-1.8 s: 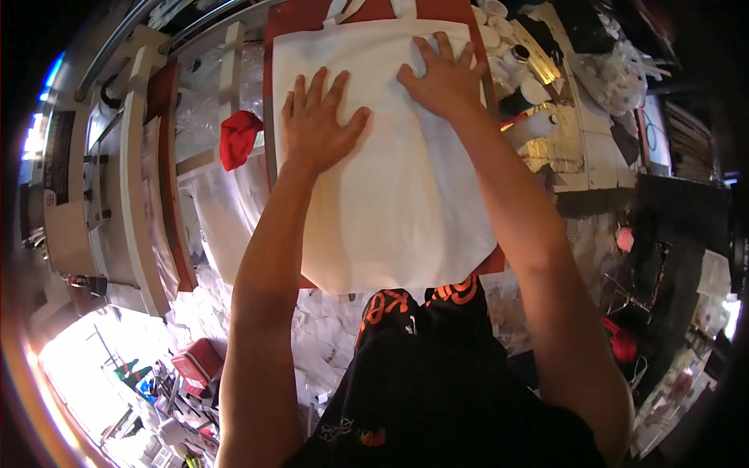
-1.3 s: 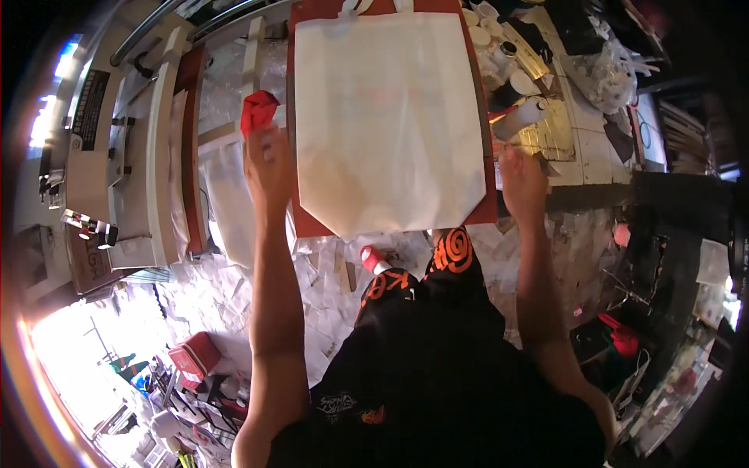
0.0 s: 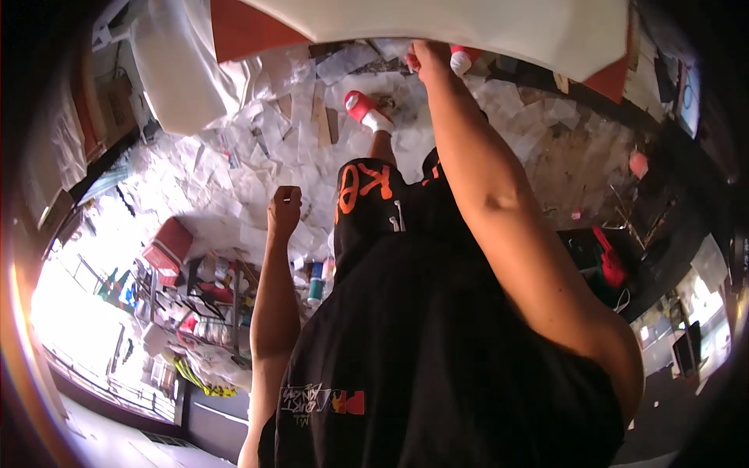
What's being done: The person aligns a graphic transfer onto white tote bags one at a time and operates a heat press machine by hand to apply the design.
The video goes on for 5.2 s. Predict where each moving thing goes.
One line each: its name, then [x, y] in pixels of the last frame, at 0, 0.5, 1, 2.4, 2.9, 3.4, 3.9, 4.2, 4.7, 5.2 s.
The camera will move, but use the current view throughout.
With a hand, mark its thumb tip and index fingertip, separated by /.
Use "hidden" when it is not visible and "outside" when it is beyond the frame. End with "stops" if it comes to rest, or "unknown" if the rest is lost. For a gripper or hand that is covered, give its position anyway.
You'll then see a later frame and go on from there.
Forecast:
DepED logo transfer film: hidden hidden [493, 111] [330, 114] [414, 152] [611, 261] [643, 272] [673, 216] [657, 97] outside
left hand: [298, 190]/[297, 191] [319, 192]/[316, 194] [383, 122]/[382, 115] [310, 134]/[319, 123] [316, 183]/[341, 155] [353, 267]/[390, 178] [319, 283]/[163, 63] [230, 192]/[190, 87] [150, 83]/[168, 28] outside
right hand: [417, 27]/[422, 35] [427, 45]/[429, 48] [529, 128]/[526, 117] [466, 11]/[463, 13] [451, 73]/[398, 88] unknown

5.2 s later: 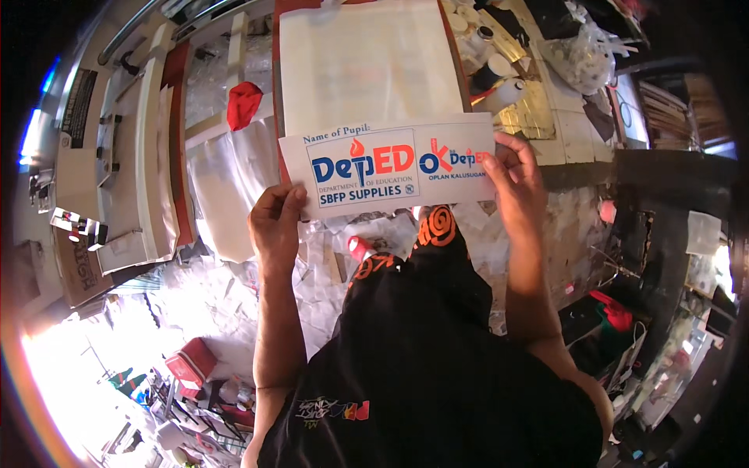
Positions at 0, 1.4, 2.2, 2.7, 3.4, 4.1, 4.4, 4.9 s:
DepED logo transfer film: [391, 164] [373, 76] [374, 78] [383, 93] [383, 93] [383, 93] [383, 93] hidden
heat press head with control panel: [117, 158] [117, 158] [117, 158] [117, 158] [118, 151] [191, 99] [252, 88] [345, 44]
left hand: [298, 190]/[298, 187] [313, 120]/[309, 102] [309, 118]/[304, 105] [181, 163]/[178, 157] [118, 218]/[108, 214] [192, 190]/[177, 185] [295, 165]/[280, 146] [393, 155]/[380, 109]
right hand: [490, 157]/[493, 140] [426, 98]/[426, 80] [425, 98]/[425, 84] [508, 89]/[520, 77] [546, 181]/[554, 167] [489, 299]/[494, 296] [476, 321]/[478, 319] [460, 362]/[459, 361]

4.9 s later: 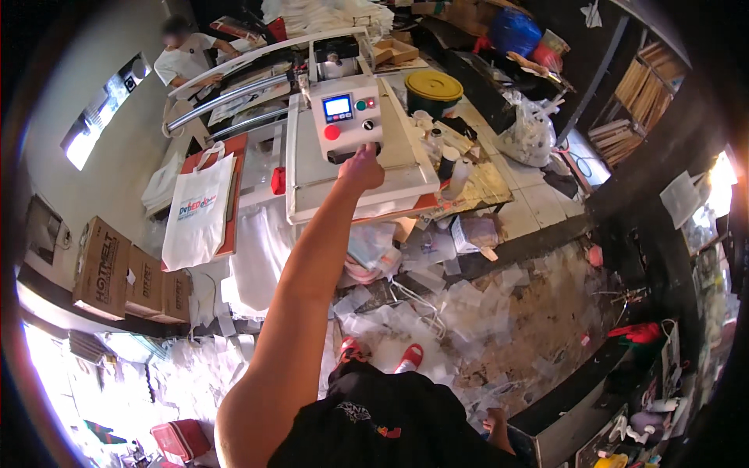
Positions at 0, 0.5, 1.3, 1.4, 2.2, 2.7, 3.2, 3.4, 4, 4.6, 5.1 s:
heat press head with control panel: [351, 126] [327, 131] stops
clear transfer backing film: [197, 207] [197, 207] [218, 206] [220, 207] [242, 328] hidden hidden hidden hidden hidden hidden
white tote bag: hidden hidden hidden hidden hidden [289, 264] [289, 264] [272, 290] [213, 346] [158, 384] [148, 384]
left hand: [377, 167]/[369, 148] [280, 386]/[281, 384] [247, 437]/[251, 442] [236, 431]/[240, 436] [180, 367]/[183, 366] [190, 355]/[194, 357] [206, 415]/[209, 417] [232, 418]/[234, 419] [201, 402]/[210, 402] [160, 402]/[171, 394] [154, 412]/[158, 408]
right hand: [484, 413]/[483, 412] [424, 342]/[426, 342] [229, 190]/[235, 183] [235, 189]/[241, 182] [260, 315]/[262, 308] [324, 297]/[333, 295] [298, 259]/[307, 249] [295, 257]/[302, 247] [216, 344]/[212, 342] [141, 369]/[151, 367] [147, 377]/[156, 370]

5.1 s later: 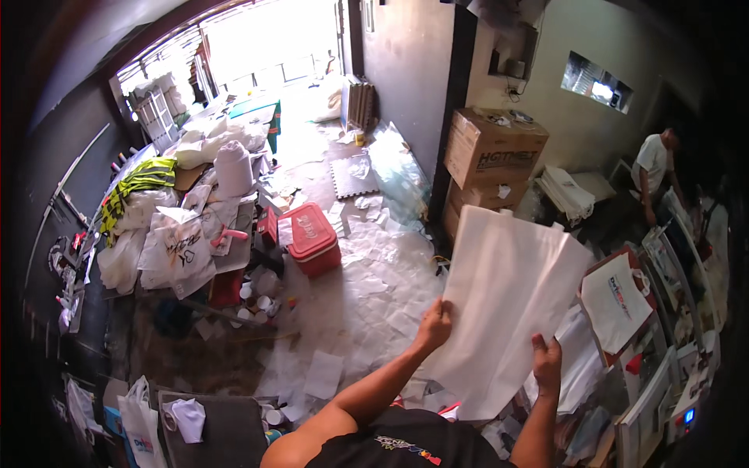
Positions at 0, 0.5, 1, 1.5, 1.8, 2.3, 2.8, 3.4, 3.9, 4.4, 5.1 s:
white tote bag: [506, 310] [508, 321] [594, 310] [622, 289] [633, 277] [642, 298] [680, 253] [611, 307] [614, 307] [610, 307] [615, 302]
left hand: [452, 304]/[453, 305] [467, 304]/[459, 312] [570, 292]/[558, 306] [594, 264]/[585, 276] [603, 255]/[592, 264] [637, 246]/[641, 231] [652, 208]/[654, 199] [604, 273]/[605, 271] [619, 287]/[622, 284] [615, 301]/[622, 287] [584, 277]/[581, 269]
right hand: [541, 333]/[538, 335] [546, 335]/[531, 339] [623, 344]/[615, 345] [638, 340]/[646, 338] [658, 323]/[658, 325] [673, 330]/[678, 328] [702, 309]/[706, 305] [630, 336]/[630, 337] [631, 312]/[636, 307] [622, 311]/[636, 305] [614, 357]/[616, 366]

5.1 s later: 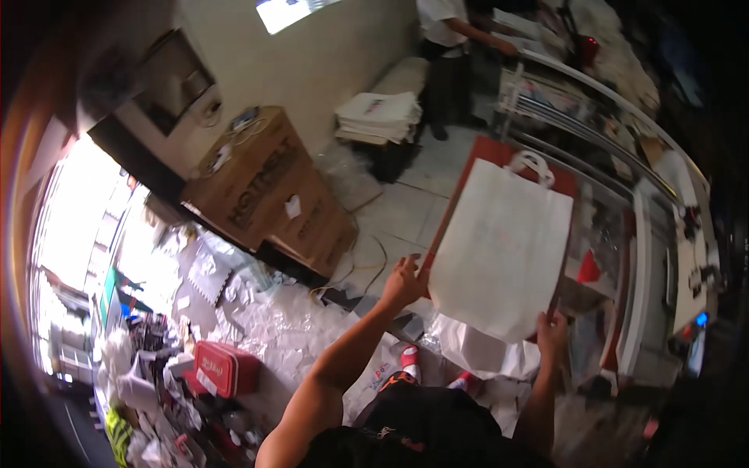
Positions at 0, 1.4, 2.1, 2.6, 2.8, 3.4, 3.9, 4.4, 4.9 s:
DepED logo transfer film: hidden hidden hidden hidden hidden hidden [520, 396] [527, 310] [492, 304]
left hand: [427, 271]/[418, 257] [430, 274]/[428, 263] [366, 327]/[363, 315] [393, 380]/[389, 374] [404, 391]/[403, 386] [436, 395]/[438, 389] [530, 383]/[529, 377] [497, 279]/[493, 276] [480, 273]/[478, 270]
right hand: [544, 315]/[556, 315] [538, 317]/[549, 307] [534, 407]/[539, 409] [574, 348]/[588, 344] [569, 340]/[580, 336] [571, 356]/[574, 355] [540, 382]/[547, 374] [586, 332]/[586, 320] [556, 316]/[517, 299]

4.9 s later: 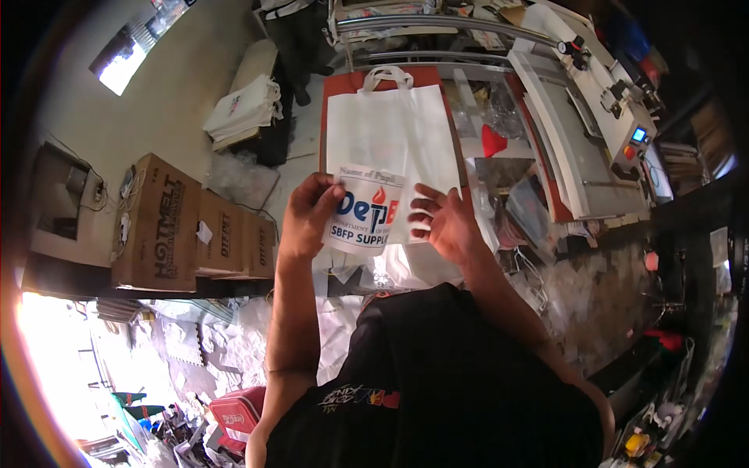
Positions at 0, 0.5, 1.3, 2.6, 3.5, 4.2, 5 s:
DepED logo transfer film: [377, 211] [339, 232] [402, 239] [387, 155] [389, 152] [390, 151] [386, 146]
left hand: [340, 188]/[338, 187] [273, 223]/[282, 219] [302, 232]/[299, 234] [342, 161]/[344, 159] [353, 184]/[352, 168] [353, 184]/[351, 168] [277, 288]/[275, 286]
right hand: [455, 189]/[411, 195] [386, 221]/[371, 222] [468, 264]/[467, 258] [421, 146]/[431, 124] [423, 170]/[431, 150] [423, 170]/[431, 149] [539, 160]/[545, 151]

